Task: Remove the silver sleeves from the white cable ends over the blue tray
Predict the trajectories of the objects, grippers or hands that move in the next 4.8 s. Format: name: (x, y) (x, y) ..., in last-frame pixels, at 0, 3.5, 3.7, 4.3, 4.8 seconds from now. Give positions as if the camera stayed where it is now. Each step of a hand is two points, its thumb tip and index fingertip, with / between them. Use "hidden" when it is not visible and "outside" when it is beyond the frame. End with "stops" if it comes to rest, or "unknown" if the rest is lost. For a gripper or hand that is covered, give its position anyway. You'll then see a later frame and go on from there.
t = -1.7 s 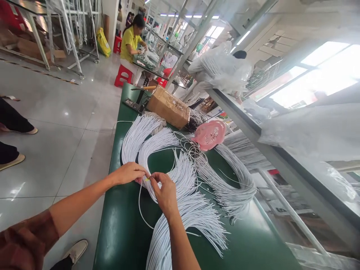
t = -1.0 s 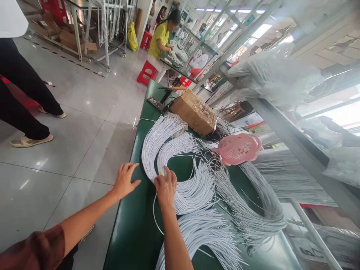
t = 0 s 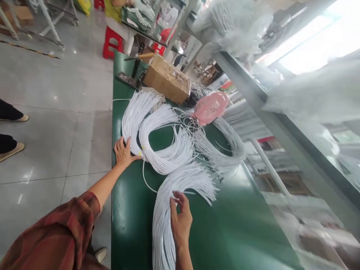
tied white cable bundle: (145, 155) outside outside outside hidden
loose white cable bundle: (163, 218) outside outside outside outside
left hand: (141, 155)/(129, 137) outside outside outside outside

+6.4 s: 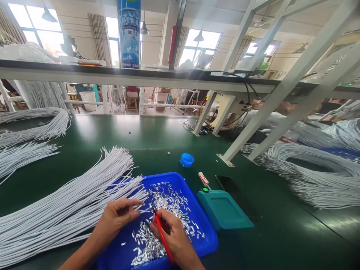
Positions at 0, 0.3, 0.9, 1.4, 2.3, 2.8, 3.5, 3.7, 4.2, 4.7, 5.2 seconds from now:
red-handled scissors: (161, 231) (157, 238) (156, 240) (164, 224) (175, 219) (163, 235) (159, 237) (158, 237) (169, 225) (180, 218) (163, 232)
single white cable: (84, 235) (69, 244) (65, 253) (66, 263) (79, 251) outside stops
single white cable: hidden hidden hidden hidden (83, 239) (74, 249) (74, 251) (72, 252) (78, 250) (71, 253) (64, 257)
left hand: (140, 211)/(141, 206) (140, 213)/(141, 213) (141, 217)/(141, 218) (143, 216)/(141, 224) (147, 236)/(151, 230) (144, 210)/(145, 212) (145, 213)/(145, 217) (145, 214)/(145, 228) (149, 220)/(143, 230) unknown
right hand: (149, 224)/(156, 230) (147, 233)/(155, 240) (144, 235)/(156, 244) (150, 220)/(150, 224) (163, 209)/(164, 219) (149, 229)/(156, 237) (147, 230)/(162, 241) (147, 234)/(153, 240) (156, 218)/(152, 221) (165, 210)/(165, 221) (153, 222)/(161, 230)

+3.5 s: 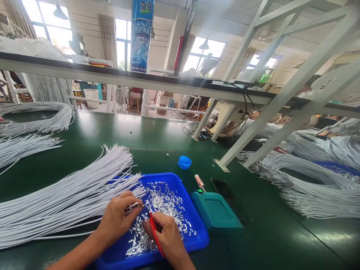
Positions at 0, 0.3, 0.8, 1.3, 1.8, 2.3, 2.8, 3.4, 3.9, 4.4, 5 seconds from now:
loose white cable bundle: (48, 211) (48, 211) (48, 211) (48, 211) (48, 211) (48, 211) (48, 211) (48, 211) (48, 211) (48, 211) (52, 200)
red-handled scissors: (154, 229) (153, 230) (165, 218) (175, 214) (158, 226) (157, 229) (153, 230) (159, 218) (150, 219) (161, 209) (163, 207)
single white cable: (76, 235) (74, 235) (79, 234) (73, 237) (66, 239) (66, 239) (66, 239) (66, 239) (66, 239) (66, 239) hidden
single white cable: hidden hidden hidden hidden (95, 213) (87, 220) (91, 218) (80, 228) (88, 222) (72, 234) (73, 230)
left hand: (143, 206)/(143, 210) (144, 206)/(142, 219) (147, 212)/(140, 221) unknown
right hand: (144, 222)/(156, 233) (143, 226)/(148, 232) (153, 211)/(149, 214) (161, 204)/(161, 215) (149, 215)/(156, 223) (146, 221)/(156, 232) (145, 223)/(158, 233) (145, 213)/(145, 216) (139, 212)/(143, 225) (150, 197)/(152, 208) (151, 198)/(152, 206)

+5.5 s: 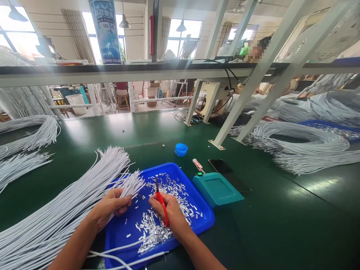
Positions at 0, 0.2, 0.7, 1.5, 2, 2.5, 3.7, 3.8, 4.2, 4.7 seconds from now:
loose white cable bundle: (51, 221) (53, 221) (43, 229) (38, 233) (42, 234) (94, 178) (41, 230) (39, 232) stops
red-handled scissors: (161, 203) (160, 205) (152, 215) (145, 216) (151, 200) (149, 201) (154, 207) (153, 210) (152, 213) (150, 214)
left hand: (134, 196)/(129, 202) (136, 199)/(130, 202) (134, 196)/(132, 196) (133, 200)/(129, 206) (135, 201)/(134, 207) (136, 202)/(138, 202) (134, 205)/(133, 198) (132, 202)/(126, 199) (132, 198)/(130, 198) (134, 199)/(133, 198)
right hand: (149, 199)/(150, 206) (147, 200)/(147, 203) (141, 214)/(146, 219) (135, 214)/(142, 221) (135, 196)/(137, 198) (139, 196)/(144, 208) (141, 203)/(144, 205) (141, 205)/(145, 208) (141, 209)/(151, 215) (141, 211)/(154, 217)

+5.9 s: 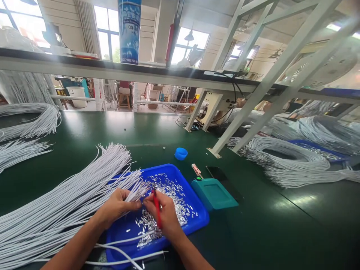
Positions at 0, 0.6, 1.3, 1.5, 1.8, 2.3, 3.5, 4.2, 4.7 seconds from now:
loose white cable bundle: (51, 218) (40, 226) (51, 216) (53, 219) (48, 222) (45, 223) (53, 219) (48, 221) (46, 222)
red-handled scissors: (157, 207) (180, 193) (163, 198) (160, 203) (162, 205) (160, 207) (177, 194) (161, 207) (160, 207)
left hand: (144, 204)/(137, 208) (142, 205)/(140, 204) (148, 187)/(144, 186) (148, 190)/(145, 188) (148, 187)/(143, 189) (148, 193)/(143, 191) (153, 194)/(151, 194) (149, 189)/(145, 190) (148, 190)/(143, 192)
right hand: (144, 202)/(147, 207) (171, 179)/(172, 192) (154, 193)/(159, 198) (151, 200)/(162, 207) (151, 202)/(160, 208) (151, 204)/(164, 210) (166, 184)/(166, 193) (153, 203)/(160, 211) (152, 204)/(163, 211)

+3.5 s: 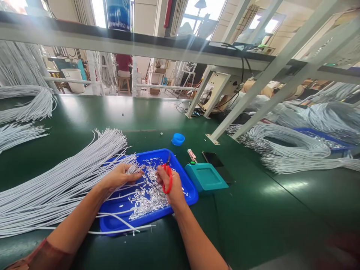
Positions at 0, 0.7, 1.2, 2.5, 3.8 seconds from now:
red-handled scissors: (168, 175) (152, 187) (151, 187) (175, 169) (152, 180)
left hand: (144, 175)/(143, 175) (140, 171)/(136, 172) (140, 171)/(135, 173) (142, 176)/(139, 180) (138, 170)/(136, 175)
right hand: (157, 166)/(157, 174) (144, 183)/(151, 190) (144, 184)/(154, 191) (163, 163)/(163, 172) (150, 176)/(150, 171)

